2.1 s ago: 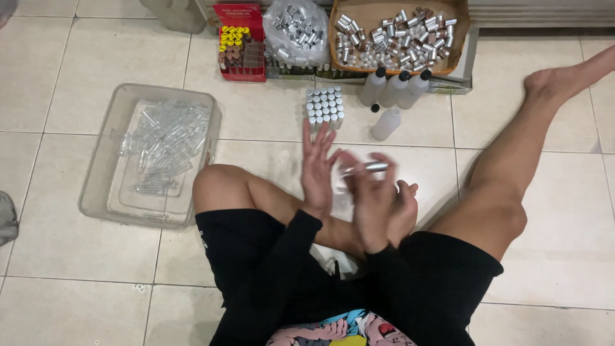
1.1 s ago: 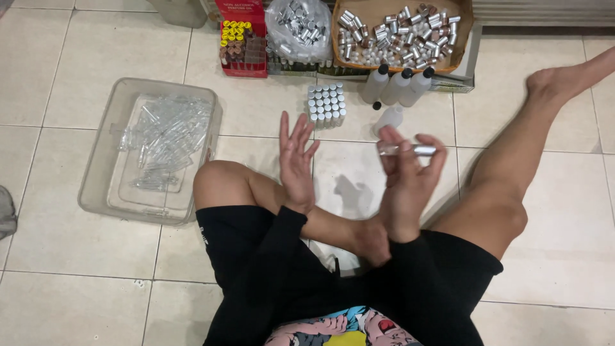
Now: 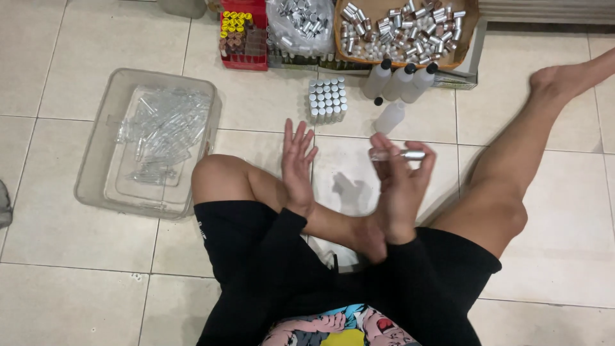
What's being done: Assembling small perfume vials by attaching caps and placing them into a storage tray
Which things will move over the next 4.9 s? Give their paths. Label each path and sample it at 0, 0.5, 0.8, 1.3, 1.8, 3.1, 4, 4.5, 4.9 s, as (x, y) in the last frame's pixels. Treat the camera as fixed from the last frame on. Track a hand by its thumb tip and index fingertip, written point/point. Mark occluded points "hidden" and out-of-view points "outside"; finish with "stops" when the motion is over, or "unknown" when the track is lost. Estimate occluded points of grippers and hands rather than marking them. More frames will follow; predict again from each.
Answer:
glass vial with silver cap: (398, 155) (421, 146) (350, 171) (349, 171) (349, 170) (385, 147) (387, 151) (412, 139) (406, 138)
left hand: (294, 147)/(286, 120) (285, 144)/(276, 118) (324, 150)/(316, 120) (332, 150)/(321, 124) (326, 142)/(332, 117) (317, 140)/(303, 114) (306, 126)/(297, 103) (292, 131)/(286, 107) (290, 142)/(279, 117)
right hand: (395, 147)/(411, 143) (419, 136)/(432, 131) (347, 165)/(356, 151) (344, 166)/(355, 153) (342, 167)/(356, 159) (372, 140)/(391, 129) (372, 141)/(396, 134) (403, 130)/(424, 126) (399, 133)/(414, 123)

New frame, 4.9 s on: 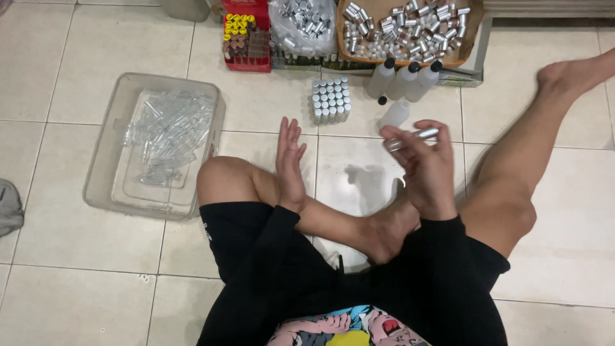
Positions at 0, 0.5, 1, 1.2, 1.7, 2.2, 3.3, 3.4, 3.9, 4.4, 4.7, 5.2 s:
glass vial with silver cap: (412, 138) (382, 155) (364, 160) (432, 131) (416, 140) (388, 153) (356, 165) (371, 158) (360, 164) (364, 174) (438, 135) (407, 143)
left hand: (294, 144)/(283, 119) (310, 141)/(302, 114) (325, 141)/(326, 115) (281, 136)/(282, 111) (307, 131)/(307, 103) (316, 144)/(307, 119) (335, 145)/(332, 118) (316, 146)/(314, 119) (334, 144)/(329, 118) (344, 147)/(348, 120) (295, 143)/(294, 118) (312, 149)/(319, 124)
right hand: (405, 133)/(420, 123) (373, 151)/(387, 136) (355, 151)/(366, 144) (429, 123)/(442, 120) (409, 137)/(425, 124) (382, 148)/(395, 136) (350, 160)/(360, 150) (362, 153)/(369, 141) (354, 157)/(364, 145) (356, 171)/(369, 162) (436, 126)/(449, 119) (414, 133)/(418, 131)

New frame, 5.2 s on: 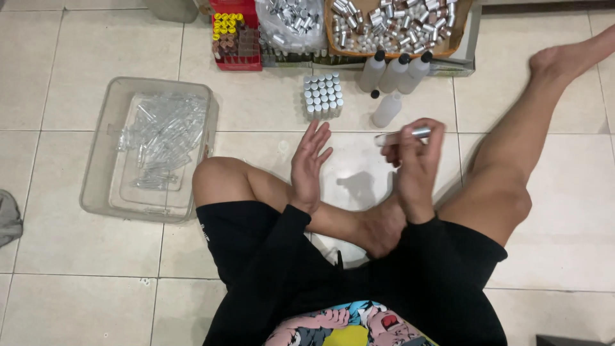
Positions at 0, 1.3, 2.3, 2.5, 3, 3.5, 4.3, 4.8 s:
glass vial with silver cap: (403, 136) (391, 147) (409, 137) (350, 165) (370, 157) (399, 142) (360, 160) (351, 162)
left hand: (309, 146)/(315, 121) (297, 136)/(297, 112) (285, 139)/(280, 113) (337, 139)/(337, 111) (305, 138)/(303, 111) (293, 135)/(290, 109) (319, 145)/(312, 116) (330, 141)/(320, 112)
right hand: (409, 125)/(414, 123) (388, 140)/(400, 126) (406, 130)/(415, 110) (347, 163)/(359, 143) (364, 149)/(374, 129) (395, 134)/(414, 114) (351, 153)/(354, 133) (340, 158)/(355, 135)

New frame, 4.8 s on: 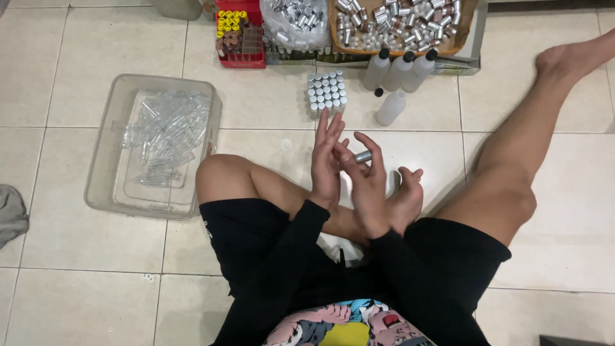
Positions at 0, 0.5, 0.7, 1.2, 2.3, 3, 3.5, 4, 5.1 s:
glass vial with silver cap: (355, 161) (360, 167) (386, 150) (352, 162) (342, 164) (347, 154) (346, 157) (330, 152) (364, 126)
left hand: (334, 139)/(324, 110) (320, 139)/(314, 111) (301, 143)/(295, 117) (319, 146)/(308, 121) (321, 145)/(316, 121) (356, 158)/(354, 147) (354, 161)/(353, 152) (340, 155)/(340, 147) (282, 121)/(293, 134)
right hand: (344, 157)/(359, 134) (350, 165)/(370, 143) (373, 147)/(385, 117) (339, 158)/(356, 131) (331, 165)/(352, 134) (345, 162)/(345, 163) (343, 163)/(345, 171) (356, 173)/(353, 165) (356, 136)/(359, 125)

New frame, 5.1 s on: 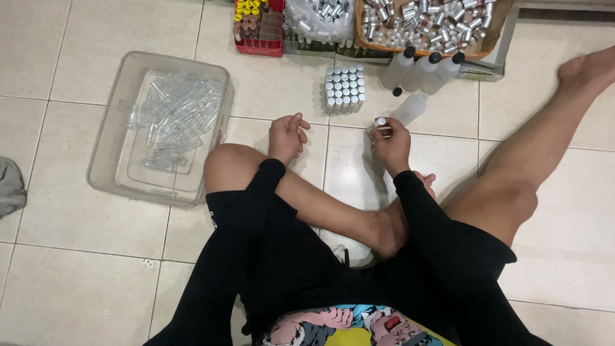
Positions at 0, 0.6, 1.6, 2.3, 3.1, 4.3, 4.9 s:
glass vial with silver cap: (381, 125) (366, 113) (362, 108) stops
left hand: (297, 114)/(308, 128) (330, 121)/(321, 113) (329, 118)/(319, 112) (318, 126)/(315, 119) (280, 129)/(284, 125) (181, 190)/(177, 181) (179, 131)/(191, 141)
right hand: (372, 134)/(375, 124) (360, 124)/(365, 113) (357, 120)/(362, 113) (365, 134)/(371, 127) (368, 136)/(372, 130) (370, 135)/(366, 135) (368, 136)/(368, 134)

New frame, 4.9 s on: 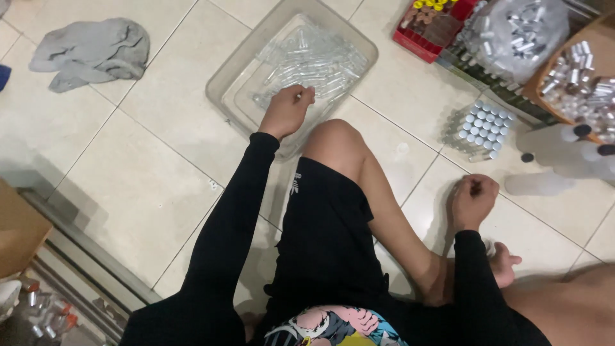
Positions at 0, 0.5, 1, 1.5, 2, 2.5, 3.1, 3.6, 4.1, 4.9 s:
empty clear glass vial: (302, 95) (471, 158) (451, 186) (444, 186) (433, 178) (432, 182) (435, 180) (433, 178) (473, 177) (515, 181)
uncapped translucent plastic bottle: (538, 183) (538, 183) (538, 183) (538, 183) (538, 183) (532, 179) (533, 194) (517, 191) (539, 191) (567, 185)
left hand: (314, 88)/(313, 102) (471, 133)/(479, 155) (446, 169)/(453, 181) (444, 195)/(450, 190) (435, 183)/(440, 184) (443, 187)/(443, 192) (446, 185)/(456, 178) (448, 181)/(453, 182) (489, 177)/(506, 173) (539, 188)/(566, 166)
right hand: (468, 182)/(470, 181) (463, 197)/(465, 192) (455, 195)/(460, 187) (488, 203)/(500, 189) (506, 190)/(564, 183) (517, 179)/(549, 176) (522, 191)/(551, 192) (503, 192)/(535, 180) (511, 195)/(551, 172) (546, 193)/(581, 165)

